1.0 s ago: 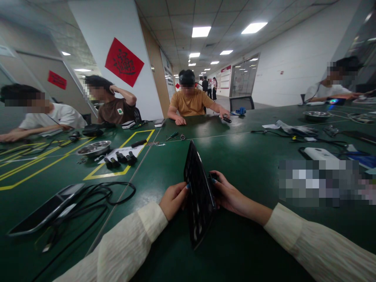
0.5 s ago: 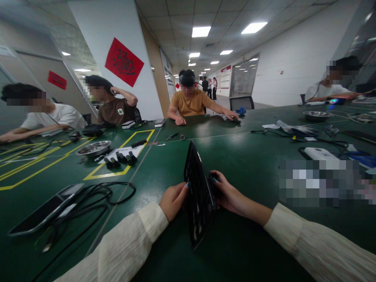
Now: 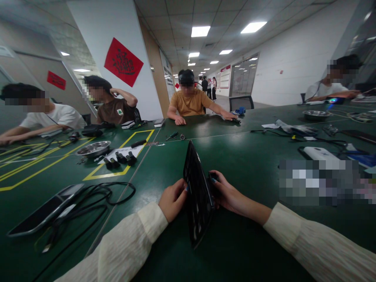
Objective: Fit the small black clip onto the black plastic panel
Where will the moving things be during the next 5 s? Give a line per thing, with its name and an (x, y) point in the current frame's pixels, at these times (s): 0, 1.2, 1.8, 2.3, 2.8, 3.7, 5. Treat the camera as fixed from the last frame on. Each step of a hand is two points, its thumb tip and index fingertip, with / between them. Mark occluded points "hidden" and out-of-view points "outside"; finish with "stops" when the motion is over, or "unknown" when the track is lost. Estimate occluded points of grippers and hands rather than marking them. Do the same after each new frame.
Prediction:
left hand: (189, 188)/(186, 195) (187, 184)/(186, 203) (190, 190)/(188, 201) (189, 188)/(188, 202) stops

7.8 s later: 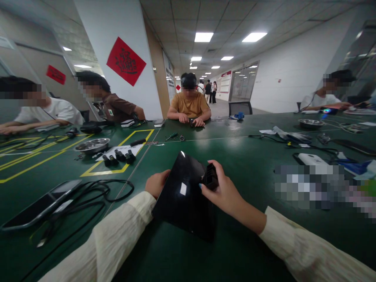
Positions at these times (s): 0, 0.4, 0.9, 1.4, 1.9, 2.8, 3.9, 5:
black plastic panel: (187, 196) (185, 201) (179, 204) (181, 197) (191, 194) (205, 170) hidden hidden
small black clip: (210, 177) (199, 178) (189, 183) (197, 175) (196, 177) (215, 157) hidden hidden
left hand: (174, 179)/(173, 179) (150, 163)/(153, 174) (149, 163)/(153, 173) (153, 164)/(155, 174) (156, 165)/(158, 174) (158, 165)/(161, 175) (165, 166)/(163, 178) (165, 166)/(164, 178)
right hand: (203, 187)/(207, 162) (197, 188)/(195, 163) (187, 195)/(184, 166) (196, 185)/(197, 165) (174, 232)/(161, 210) (201, 191)/(190, 185) unknown

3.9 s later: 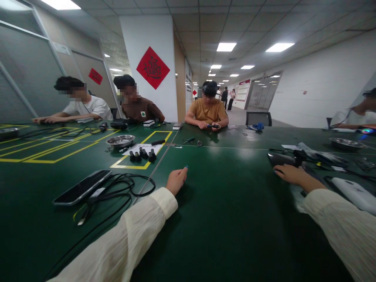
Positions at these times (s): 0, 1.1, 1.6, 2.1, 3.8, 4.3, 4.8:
black plastic panel: hidden hidden (298, 169) (298, 169) (291, 166) (289, 165) (270, 170)
small black clip: hidden hidden hidden (246, 151) (182, 217) stops

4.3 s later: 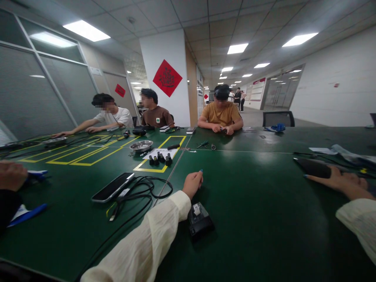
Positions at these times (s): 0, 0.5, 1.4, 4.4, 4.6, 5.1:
black plastic panel: (320, 170) (298, 175) (234, 189) (242, 191) stops

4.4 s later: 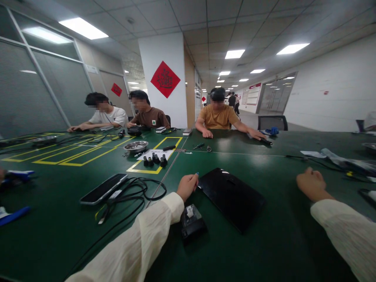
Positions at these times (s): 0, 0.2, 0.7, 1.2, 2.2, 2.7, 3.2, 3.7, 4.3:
small black clip: (193, 223) (193, 223) (193, 223) (193, 223) (193, 223) (191, 224) (207, 210) (235, 172) (229, 174)
left hand: (198, 174)/(196, 186) (199, 174)/(197, 186) (200, 174)/(197, 186) (200, 174)/(198, 186) (200, 175)/(199, 187) (204, 178)/(199, 191) (205, 180)/(200, 192) stops

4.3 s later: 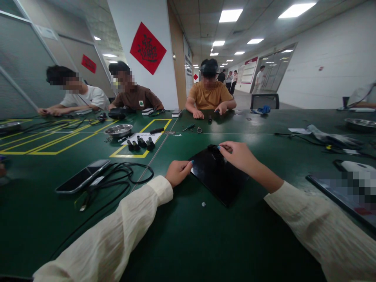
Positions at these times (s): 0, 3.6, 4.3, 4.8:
black plastic panel: (220, 175) (220, 175) (214, 174) (217, 165)
small black clip: (216, 154) (219, 157) (219, 155) (226, 153)
left hand: (193, 163)/(187, 175) (194, 166)/(188, 178) (208, 211)/(196, 199) (205, 208)/(200, 202)

